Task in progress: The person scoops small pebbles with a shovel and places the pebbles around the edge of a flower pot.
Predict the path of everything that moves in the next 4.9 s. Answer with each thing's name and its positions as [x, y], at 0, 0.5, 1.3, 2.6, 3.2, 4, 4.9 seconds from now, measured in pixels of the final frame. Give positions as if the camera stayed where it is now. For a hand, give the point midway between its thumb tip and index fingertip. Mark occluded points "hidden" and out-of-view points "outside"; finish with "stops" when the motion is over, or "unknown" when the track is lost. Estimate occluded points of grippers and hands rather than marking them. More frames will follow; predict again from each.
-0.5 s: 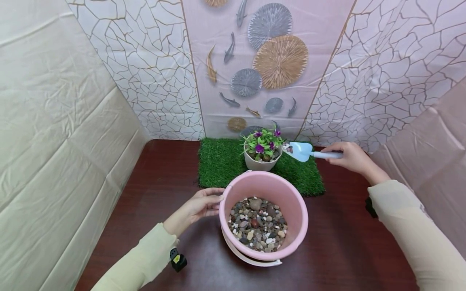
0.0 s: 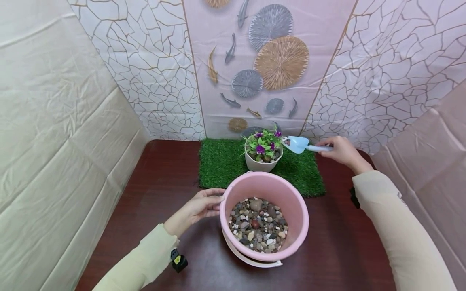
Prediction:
light blue hand shovel: [301, 145] [295, 143] [284, 138] [281, 135] [294, 135] [301, 146] [312, 168]
right hand: [321, 149] [313, 146] [301, 140] [297, 137] [313, 139] [321, 155] [322, 181]

